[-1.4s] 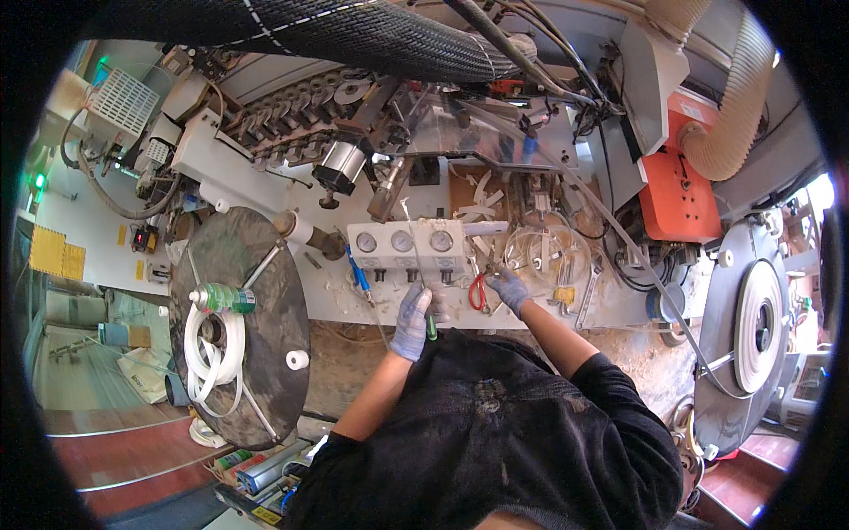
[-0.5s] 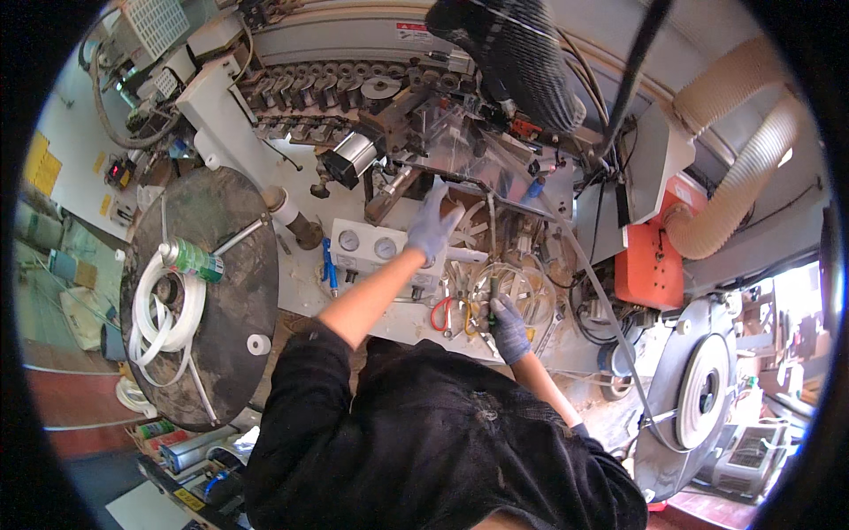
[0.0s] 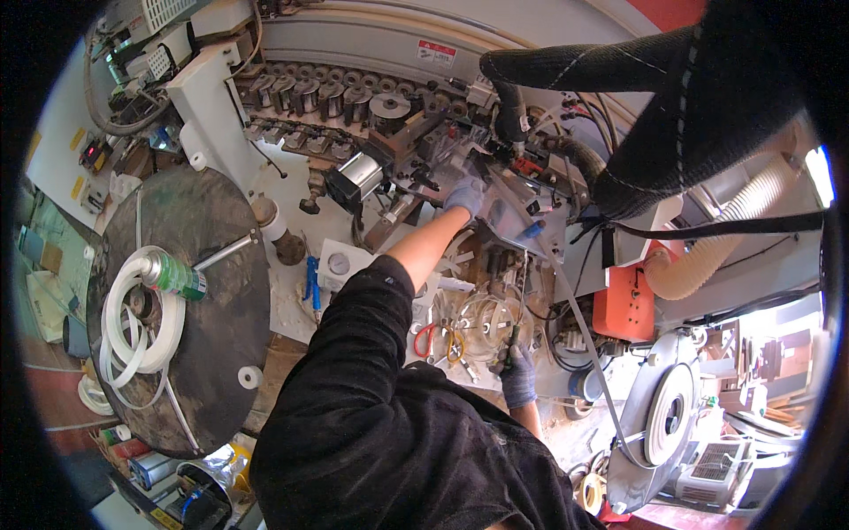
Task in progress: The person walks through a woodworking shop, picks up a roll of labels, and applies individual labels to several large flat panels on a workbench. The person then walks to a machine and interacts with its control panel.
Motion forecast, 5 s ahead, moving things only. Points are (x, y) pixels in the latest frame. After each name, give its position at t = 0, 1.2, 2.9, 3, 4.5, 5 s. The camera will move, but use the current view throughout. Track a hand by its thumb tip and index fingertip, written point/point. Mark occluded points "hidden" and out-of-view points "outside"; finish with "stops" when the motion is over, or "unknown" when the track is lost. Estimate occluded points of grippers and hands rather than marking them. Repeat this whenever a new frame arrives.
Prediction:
left hand: (482, 187)/(474, 179) (414, 378)/(418, 368) (682, 479)/(687, 472) (683, 481)/(688, 474) (714, 386)/(712, 381) (729, 327)/(731, 322)
right hand: (515, 346)/(506, 340) (453, 406)/(452, 401) (560, 526)/(556, 529) (563, 525)/(560, 527) (681, 419)/(678, 419) (707, 352)/(704, 351)

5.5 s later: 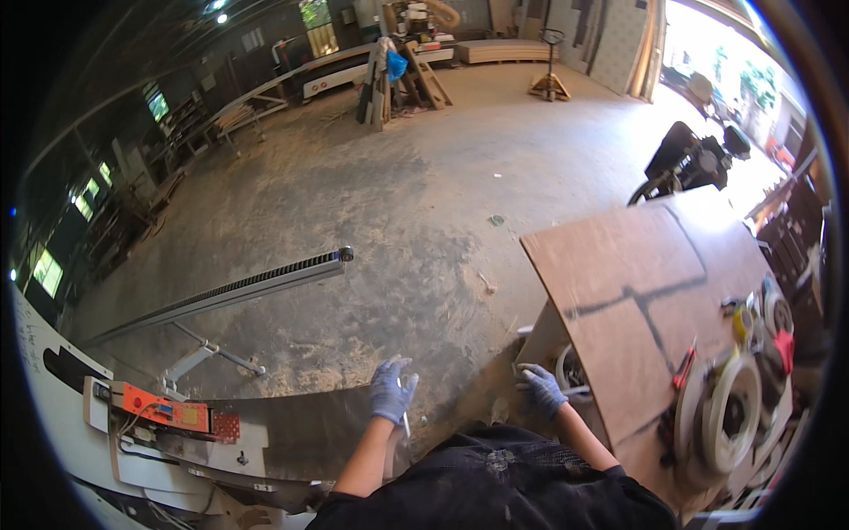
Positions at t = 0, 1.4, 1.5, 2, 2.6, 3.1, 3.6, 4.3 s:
left hand: (417, 376)/(409, 360) (352, 221)/(350, 224) (349, 238)/(349, 243) (319, 220)/(321, 226) (309, 178)/(310, 181) (295, 174)/(296, 177) (281, 150)/(281, 153) (277, 143)/(278, 147)
right hand: (523, 373)/(519, 368) (466, 203)/(467, 204) (434, 183)/(437, 185) (383, 171)/(386, 174) (370, 147)/(373, 149) (324, 135)/(326, 138) (341, 136)/(343, 136) (303, 120)/(306, 123)

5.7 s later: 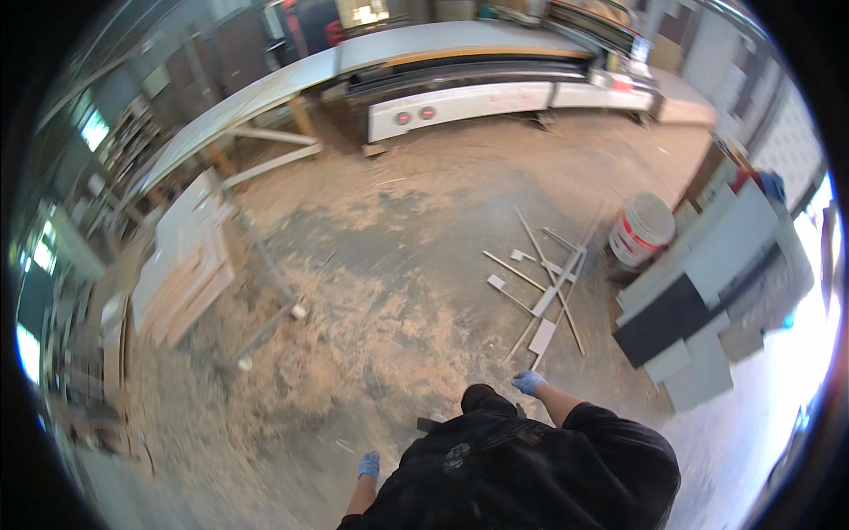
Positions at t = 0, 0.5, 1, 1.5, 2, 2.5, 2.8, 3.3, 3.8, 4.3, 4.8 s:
left hand: (376, 452)/(379, 454) (363, 344)/(363, 347) (342, 299)/(342, 304) (293, 226)/(294, 230) (282, 204)/(284, 210) (258, 192)/(259, 197) (243, 168)/(243, 171) (247, 113)/(245, 112) stops
right hand: (510, 382)/(513, 381) (490, 315)/(494, 317) (396, 230)/(400, 232) (378, 211)/(383, 214) (347, 158)/(352, 161) (284, 136)/(287, 138) (280, 122)/(282, 124) (278, 93)/(280, 92) (276, 84)/(279, 79) stops

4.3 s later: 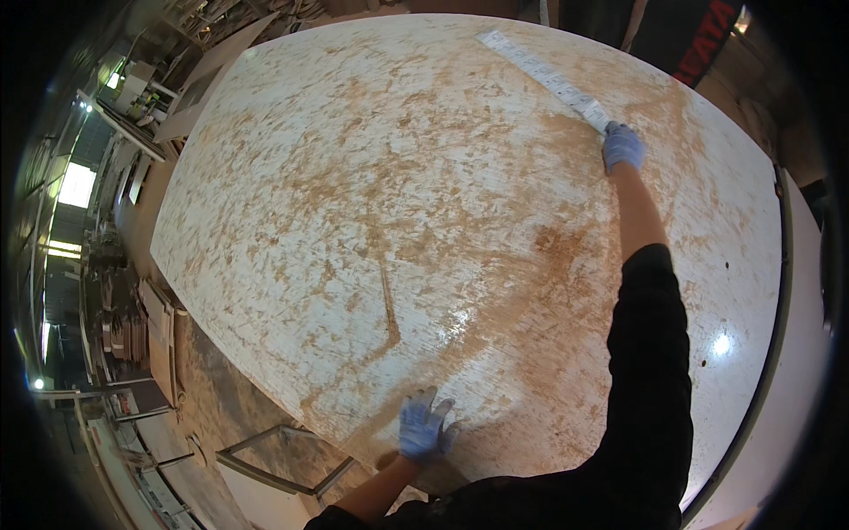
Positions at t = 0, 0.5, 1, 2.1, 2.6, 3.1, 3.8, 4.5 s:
long strip of printed labels: (548, 78) (571, 149) outside outside outside hidden hidden hidden
left hand: (457, 425)/(450, 402) (460, 420)/(450, 398) (455, 410)/(450, 390) outside outside outside unknown
right hand: (610, 136)/(613, 131) (640, 240)/(637, 232) outside outside outside unknown

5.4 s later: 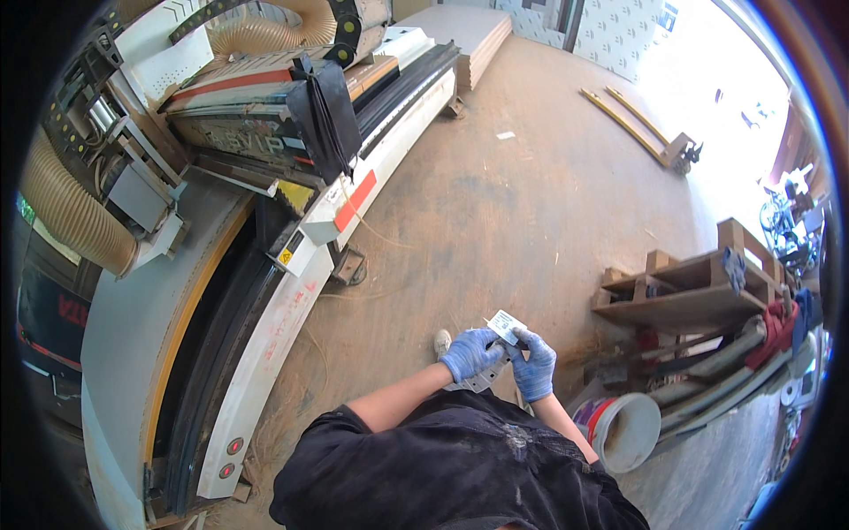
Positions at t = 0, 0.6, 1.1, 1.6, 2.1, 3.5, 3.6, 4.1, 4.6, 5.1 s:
long strip of printed labels: (478, 379) (457, 296) (472, 246) (480, 228) (380, 259) (212, 321) (209, 318) (205, 291) (206, 274) (209, 308)
small white printed label: (508, 327) (472, 230) (461, 186) (468, 189) (424, 194) (218, 211) (219, 212) (208, 208) stops
small white printed label: hidden hidden hidden hidden (351, 226) (173, 294) (172, 289) (172, 266) (174, 253) (210, 208)
left hand: (501, 347)/(504, 337) (470, 265)/(472, 261) (473, 220)/(463, 226) (480, 219)/(475, 226) (367, 256)/(365, 255) (213, 325)/(215, 324) (210, 320)/(213, 321) (205, 295)/(208, 296) (205, 276)/(207, 279) (209, 309)/(211, 311)
right hand: (512, 345)/(517, 330) (478, 256)/(480, 241) (477, 208)/(473, 195) (486, 205)/(479, 196) (441, 194)/(434, 193) (221, 211)/(222, 203) (223, 212)/(223, 204) (213, 246)/(211, 244) (203, 262)/(199, 261) (218, 214)/(217, 206)

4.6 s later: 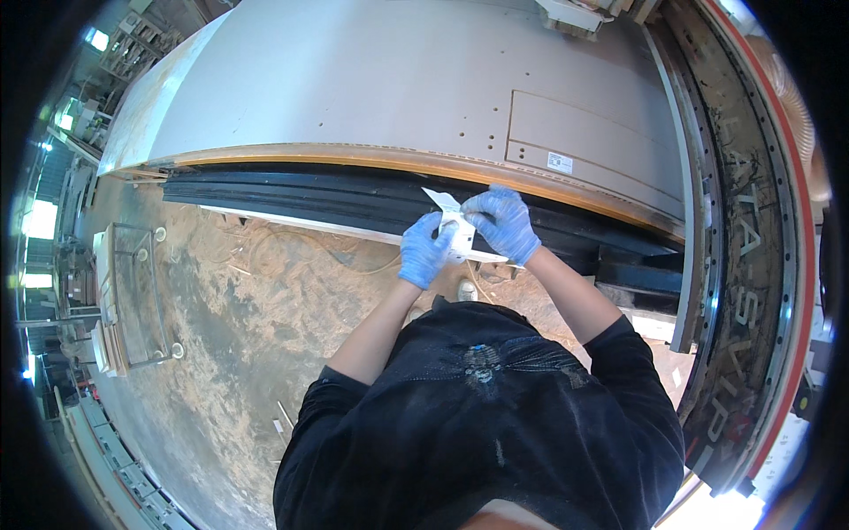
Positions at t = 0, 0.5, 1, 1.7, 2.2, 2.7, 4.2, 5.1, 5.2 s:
long strip of printed labels: (455, 229) (407, 241) (386, 230) (372, 295) (313, 309) (321, 325) (375, 472) outside outside
small white printed label: (456, 216) (559, 135) (553, 161) (553, 161) (553, 161) (553, 161) hidden hidden hidden
left hand: (450, 225)/(448, 221) (405, 248)/(406, 244) (379, 238)/(384, 230) (363, 284)/(367, 271) (262, 257)/(262, 245) (253, 261)/(251, 245) (329, 481)/(323, 449) outside (269, 529)/(270, 512)
right hand: (470, 219)/(470, 208) (553, 139)/(563, 129) (485, 192)/(484, 178) (384, 279)/(385, 257) (373, 378)/(371, 362) (413, 398)/(410, 386) (502, 512)/(493, 500) outside outside

